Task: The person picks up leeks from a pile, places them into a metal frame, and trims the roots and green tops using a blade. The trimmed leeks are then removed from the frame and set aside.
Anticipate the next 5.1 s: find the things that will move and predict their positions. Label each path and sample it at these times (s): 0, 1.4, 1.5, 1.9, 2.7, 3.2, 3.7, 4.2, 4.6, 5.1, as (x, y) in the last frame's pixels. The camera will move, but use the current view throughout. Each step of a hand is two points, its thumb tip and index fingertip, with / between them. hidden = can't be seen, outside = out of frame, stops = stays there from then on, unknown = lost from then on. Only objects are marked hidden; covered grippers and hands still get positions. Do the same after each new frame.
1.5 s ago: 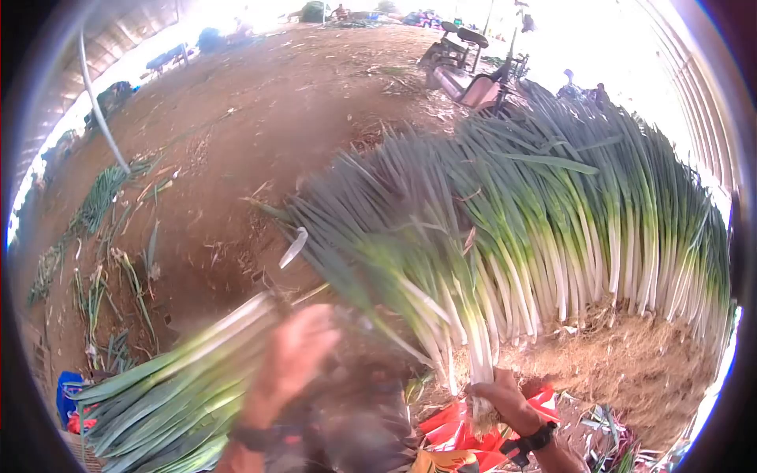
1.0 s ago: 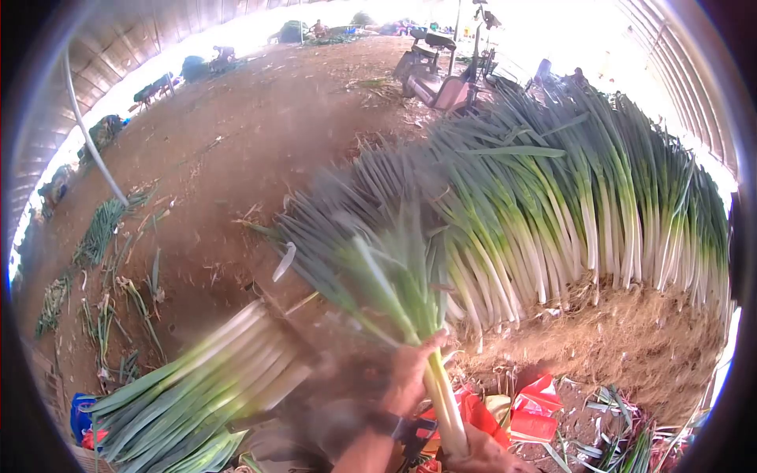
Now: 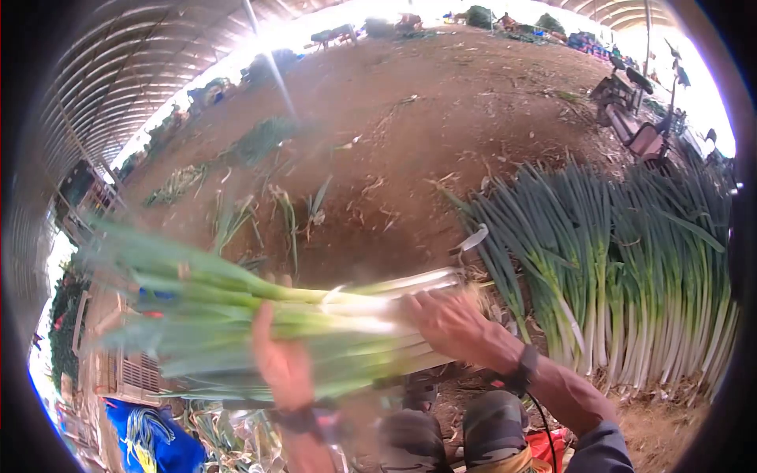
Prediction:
bunch of leeks: (284, 310) (329, 305) (330, 306) (331, 305) (332, 302) (339, 299) (348, 297) (351, 299) (341, 304) (317, 303)
left hand: (269, 309)/(265, 282) (376, 327)/(374, 315) (376, 328)/(375, 316) (371, 325)/(371, 311) (378, 307)/(377, 300) (378, 301)/(375, 295) (375, 292)/(372, 287) (377, 294)/(374, 290) (375, 309)/(378, 302) (366, 309)/(366, 295)
right hand: (429, 324)/(414, 308) (455, 304)/(445, 296) (456, 306)/(441, 294) (458, 297)/(449, 290) (452, 296)/(448, 295) (451, 299)/(448, 296) (452, 301)/(452, 299) (451, 301)/(449, 296) (450, 302)/(448, 301) (421, 314)/(413, 299)

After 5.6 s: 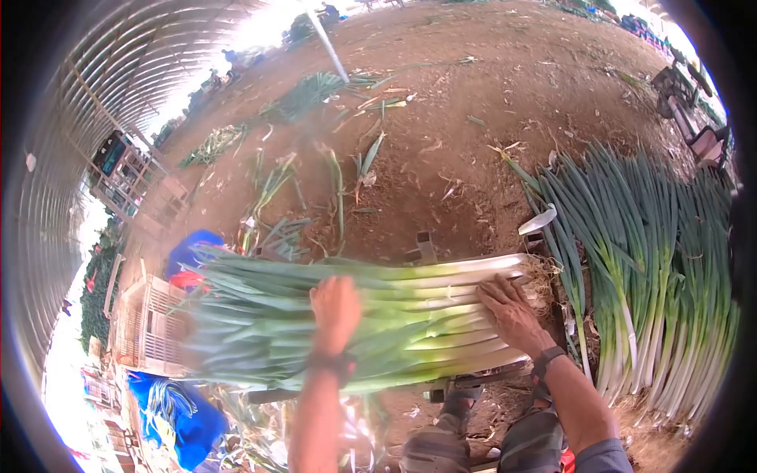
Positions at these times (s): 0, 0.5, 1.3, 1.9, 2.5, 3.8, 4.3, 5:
bunch of leeks: hidden hidden hidden hidden (663, 293) (680, 362) (615, 337) (364, 376)
left hand: (356, 293)/(348, 290) (176, 300)/(173, 296) (354, 330)/(348, 297) (357, 321)/(351, 291) (360, 318)/(352, 290) (656, 387)/(647, 370) (633, 346)/(626, 337) (395, 380)/(390, 367)
right hand: (492, 311)/(482, 291) (495, 312)/(484, 291) (492, 314)/(485, 290) (601, 338)/(600, 330) (647, 370)/(655, 361) outside outside (532, 348)/(524, 343)

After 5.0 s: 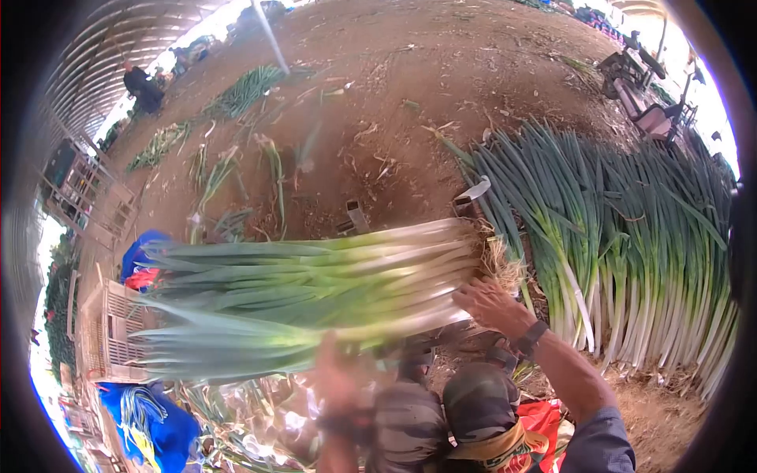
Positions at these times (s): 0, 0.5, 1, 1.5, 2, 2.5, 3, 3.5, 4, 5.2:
bunch of leeks: (310, 341) (311, 340) (319, 339) (323, 342) (318, 343) (301, 346) (318, 343) (325, 339) (355, 329) (355, 329)
left hand: (338, 340)/(334, 330) (354, 355)/(346, 336) (344, 351)/(342, 343) (341, 342)/(343, 339) (356, 355)/(346, 342) (249, 332)/(246, 336) (270, 344)/(264, 338) (328, 345)/(328, 327) (335, 341)/(331, 324) (327, 338)/(317, 325)
right hand: (471, 303)/(462, 299) (475, 306)/(469, 300) (474, 306)/(467, 300) (473, 311)/(464, 297) (474, 309)/(472, 307) (477, 311)/(465, 306) (477, 310)/(473, 307) (474, 313)/(469, 305) (538, 338)/(538, 323) (558, 365)/(574, 346)

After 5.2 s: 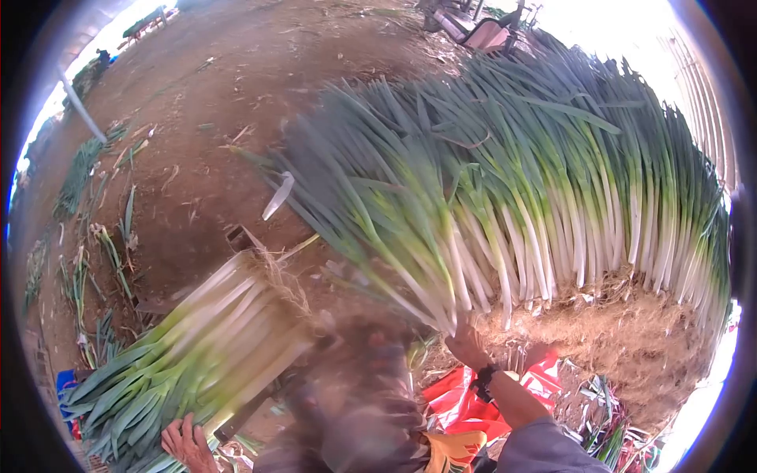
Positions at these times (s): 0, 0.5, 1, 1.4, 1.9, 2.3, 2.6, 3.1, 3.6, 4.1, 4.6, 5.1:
small bunch of leeks: (396, 254) (381, 263) (390, 259) (398, 256) (183, 212) hidden hidden (166, 428) (167, 430) (174, 421) stops
right hand: (450, 336)/(459, 308) (445, 349)/(454, 334) unknown

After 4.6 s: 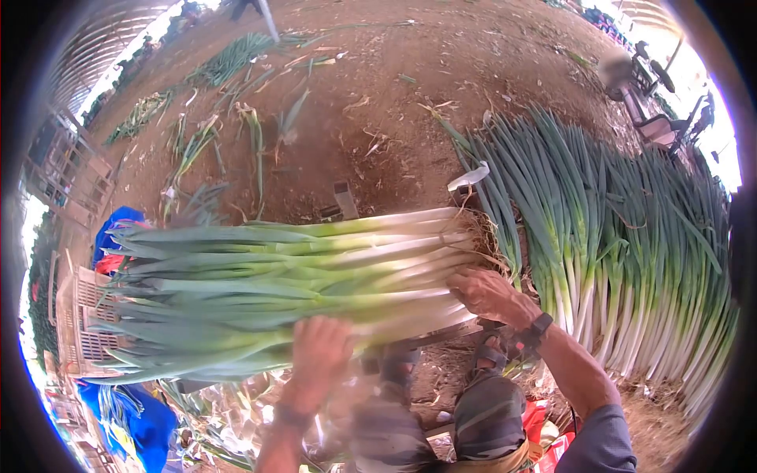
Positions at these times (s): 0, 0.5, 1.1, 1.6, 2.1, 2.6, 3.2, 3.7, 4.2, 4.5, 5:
small bunch of leeks: (296, 331) (296, 331) (296, 330) (297, 323) (288, 328) (295, 316) (328, 305) (328, 305) hidden hidden hidden
left hand: (349, 342)/(349, 321) (347, 335)/(340, 311) (348, 334)/(333, 309) (335, 325)/(336, 294) (309, 335)/(313, 304) (258, 342)/(258, 302) (229, 338)/(221, 306) (307, 329)/(308, 296) (304, 323)/(305, 292) (307, 322)/(302, 291) unknown
right hand: (461, 292)/(458, 288) (460, 299)/(453, 295) (465, 295)/(458, 286) (462, 291)/(454, 277) (463, 293)/(457, 287) (466, 296)/(460, 289) (462, 297)/(459, 294) (464, 298)/(463, 293) (589, 331)/(586, 331) (573, 340)/(579, 335) (601, 337)/(603, 336)

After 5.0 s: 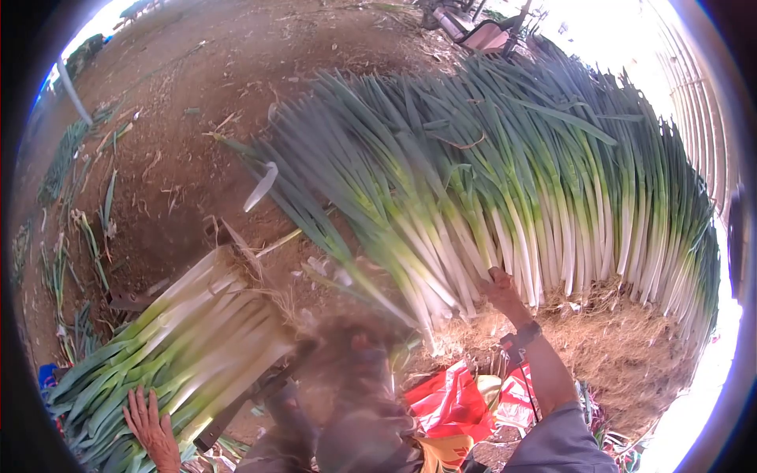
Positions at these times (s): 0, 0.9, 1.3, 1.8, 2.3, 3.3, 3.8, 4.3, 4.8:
small bunch of leeks: hidden (434, 215) (433, 216) (431, 248) (448, 320) (466, 342) (447, 330) (386, 340) (260, 345)
right hand: (479, 282)/(484, 278) (453, 294)/(462, 282) (459, 303)/(453, 298) (465, 369)/(454, 368) (476, 466)/(460, 471) outside/(465, 467) outside/(459, 460) outside/(455, 438) (438, 459)/(446, 431)

